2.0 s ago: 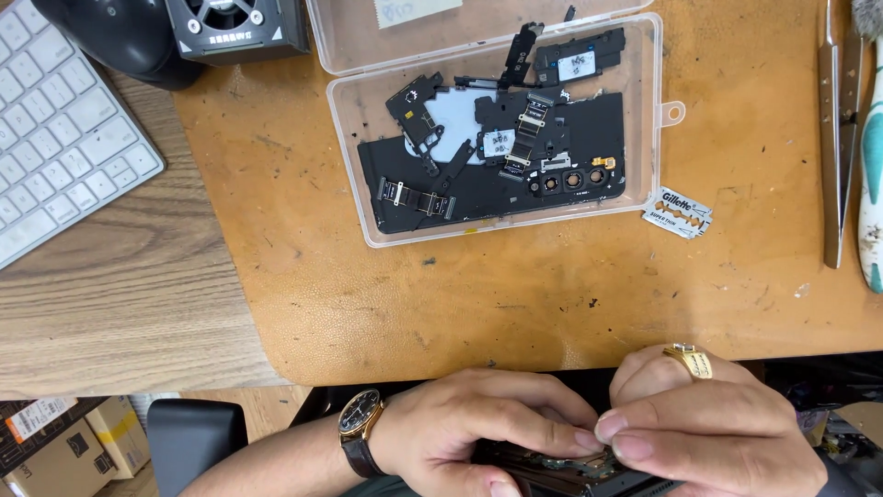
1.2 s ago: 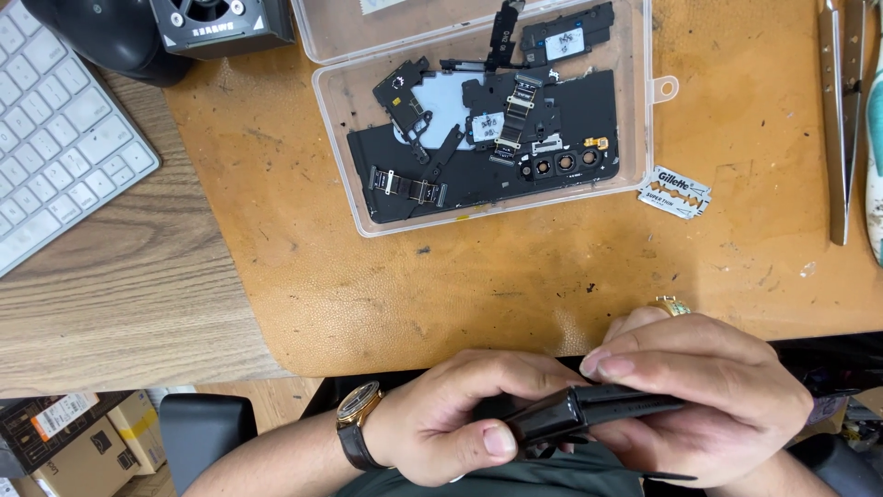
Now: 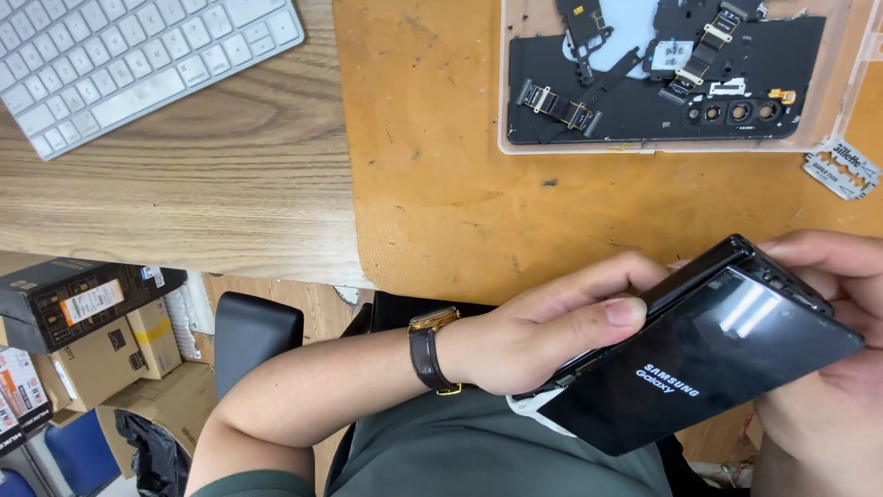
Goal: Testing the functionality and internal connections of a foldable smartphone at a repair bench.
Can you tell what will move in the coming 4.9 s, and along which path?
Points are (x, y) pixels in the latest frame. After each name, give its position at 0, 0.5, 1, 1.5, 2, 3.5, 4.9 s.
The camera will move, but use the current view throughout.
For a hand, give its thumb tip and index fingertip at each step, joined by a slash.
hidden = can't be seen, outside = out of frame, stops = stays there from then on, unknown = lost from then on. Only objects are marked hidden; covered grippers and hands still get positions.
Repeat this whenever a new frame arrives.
black foldable Samsung smartphone: (690, 352) (685, 354) (695, 360) (697, 323) (675, 338) (682, 360) (695, 364)
left hand: (632, 309)/(676, 312) (636, 311)/(673, 317) (654, 317)/(668, 326) (668, 341)/(688, 335) (656, 348)/(684, 339) (644, 317)/(662, 324) (641, 338)/(668, 336)
right hand: (720, 309)/(778, 249) (735, 292)/(760, 244) (745, 314)/(761, 247) (708, 283)/(720, 226) (692, 290)/(700, 233) (713, 307)/(744, 253) (719, 320)/(737, 269)

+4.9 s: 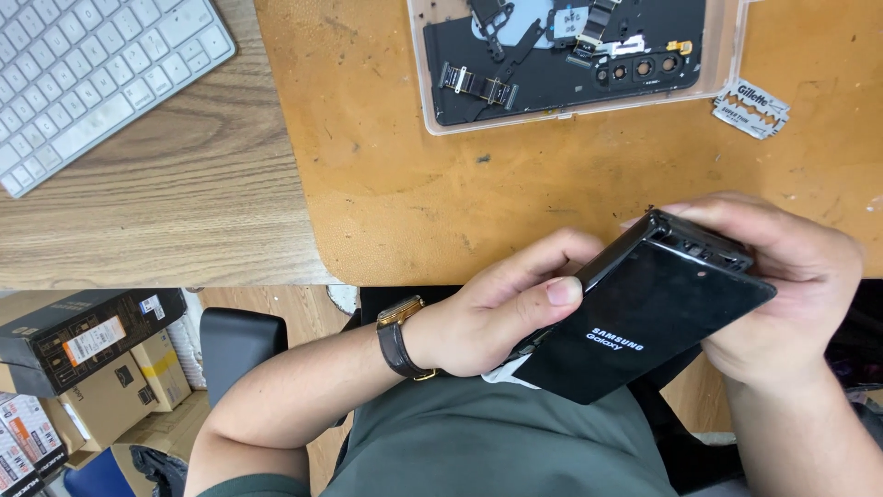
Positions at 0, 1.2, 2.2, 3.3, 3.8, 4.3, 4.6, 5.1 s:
left hand: (572, 286)/(608, 285) (569, 278)/(607, 281) (564, 267)/(603, 272) (564, 265)/(602, 275) (562, 268)/(605, 272) (586, 292)/(602, 296) (581, 281)/(605, 283) (587, 329)/(615, 291)
right hand: (660, 265)/(674, 215) (649, 246)/(669, 203) (646, 243)/(667, 198) (646, 241)/(669, 198) (645, 240)/(666, 195) (651, 257)/(661, 203) (655, 255)/(669, 203) (662, 251)/(682, 199)

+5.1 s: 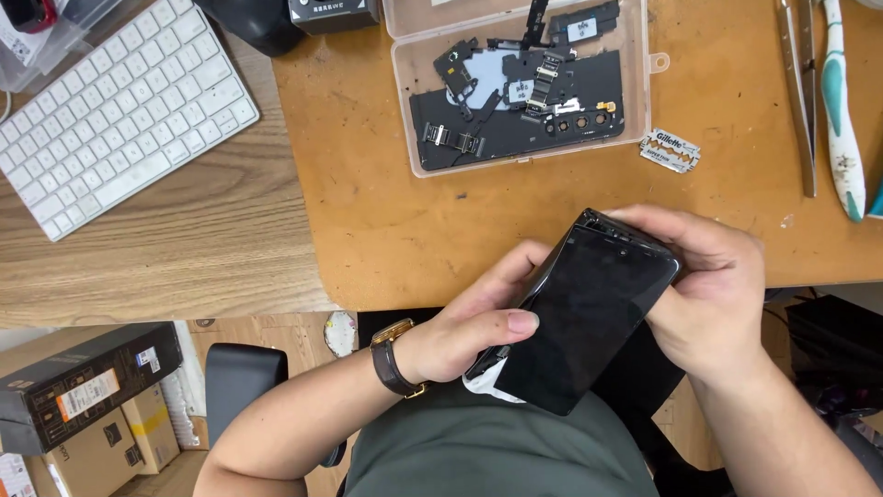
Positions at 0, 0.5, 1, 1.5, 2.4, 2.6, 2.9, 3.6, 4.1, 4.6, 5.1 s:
black foldable Samsung smartphone: (581, 312) (580, 311) (583, 312) (583, 313) (582, 313) (582, 312) (581, 312) (580, 308) (579, 303) (577, 293) (553, 285)
left hand: (534, 313)/(562, 290) (534, 313)/(558, 289) (545, 338)/(560, 293) (551, 353)/(566, 291) (549, 352)/(560, 293) (553, 364)/(560, 291) (566, 356)/(556, 298) (556, 366)/(554, 293) (517, 280)/(556, 283) (503, 283)/(550, 267) (506, 285)/(558, 251)
right hand: (604, 261)/(615, 218) (602, 265)/(612, 218) (599, 270)/(612, 223) (597, 272)/(614, 223) (600, 267)/(612, 222) (597, 272)/(614, 225) (599, 272)/(611, 223) (591, 271)/(603, 226) (604, 256)/(604, 215) (613, 247)/(606, 193) (673, 229)/(643, 191)

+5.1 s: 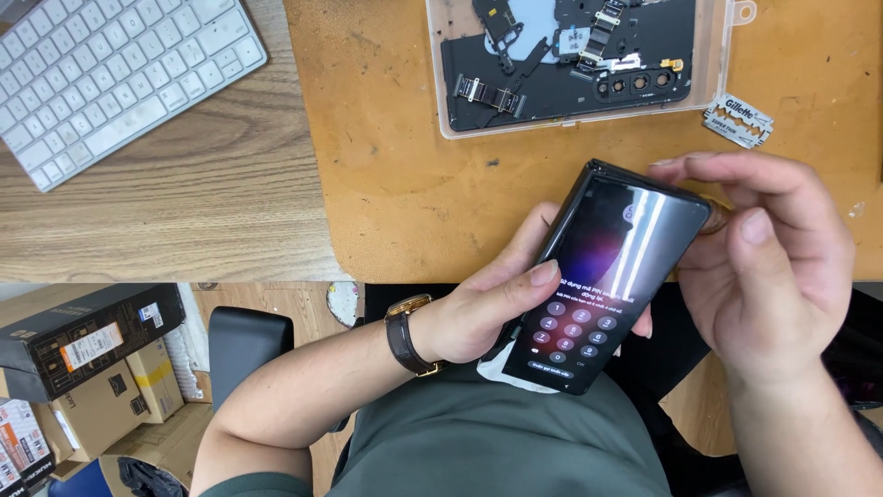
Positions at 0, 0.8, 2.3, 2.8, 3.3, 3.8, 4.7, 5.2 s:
black foldable Samsung smartphone: (603, 276) (565, 238) (545, 223) (546, 222) (545, 223) (548, 224) (548, 226) (559, 229)
left hand: (552, 275)/(607, 237) (508, 244)/(543, 211) (486, 219)/(526, 186) (487, 215)/(526, 183) (484, 214)/(529, 182) (486, 217)/(531, 184) (489, 217)/(533, 187) (502, 223)/(542, 183)
right hand: (750, 220)/(711, 172) (575, 396)/(575, 303) (554, 408)/(548, 361) (545, 387)/(538, 357) (546, 388)/(538, 369) (550, 388)/(541, 369) (556, 386)/(542, 359) (605, 377)/(626, 334)

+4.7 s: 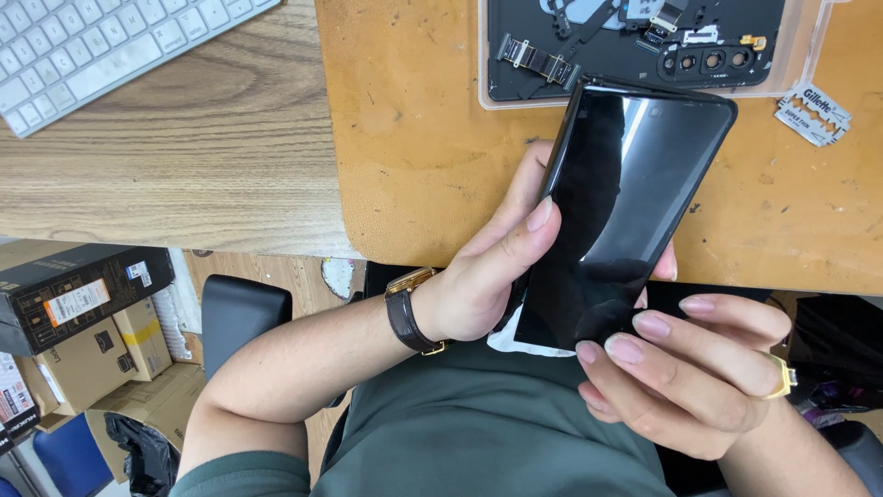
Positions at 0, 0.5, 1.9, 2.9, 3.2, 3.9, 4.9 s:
black foldable Samsung smartphone: (617, 217) (625, 220) (636, 225) (628, 272) (620, 272) (605, 292) (621, 266)
left hand: (552, 202)/(596, 170) (562, 210)/(606, 166) (568, 229)/(616, 187) (582, 258)/(633, 179) (586, 255)/(627, 193) (573, 261)/(661, 210) (570, 252)/(617, 212)
right hand: (597, 391)/(580, 360) (660, 389)/(693, 345) (674, 357)/(700, 255) (598, 278)/(685, 261) (636, 294)/(684, 269) (667, 482)/(683, 330) (704, 409)/(735, 230)

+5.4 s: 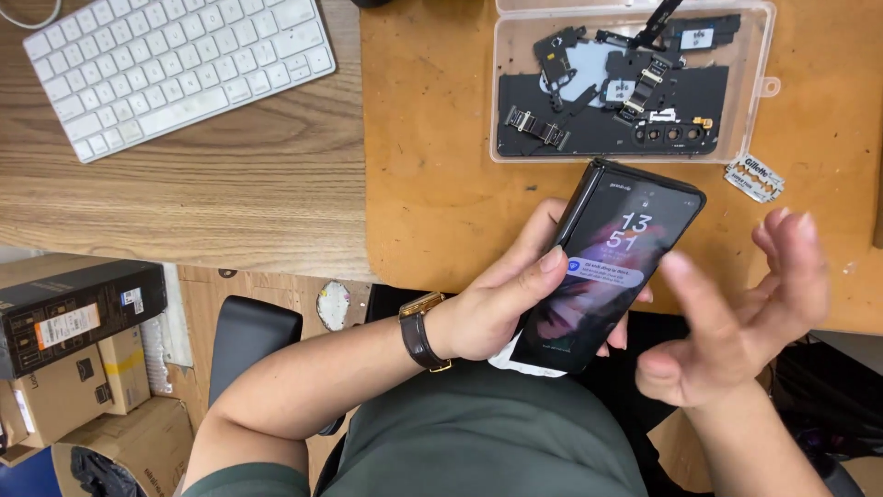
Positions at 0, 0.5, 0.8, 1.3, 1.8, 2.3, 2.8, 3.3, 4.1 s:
black foldable Samsung smartphone: (603, 268) (605, 261) (604, 256) (610, 264) (622, 276) (613, 265) stops
left hand: (561, 264)/(595, 246) (559, 249)/(591, 238) (562, 255)/(597, 241) (568, 268)/(602, 254) (578, 292)/(610, 265) (566, 270)/(594, 252) (568, 270)/(599, 253) (568, 265)/(600, 239) (572, 265)/(602, 247)
right hand: (657, 371)/(674, 257) (614, 394)/(616, 296) (661, 372)/(674, 266) (685, 368)/(710, 259) (628, 387)/(643, 298) (622, 387)/(652, 308) (585, 390)/(596, 357) (593, 394)/(591, 317) (691, 368)/(672, 258)

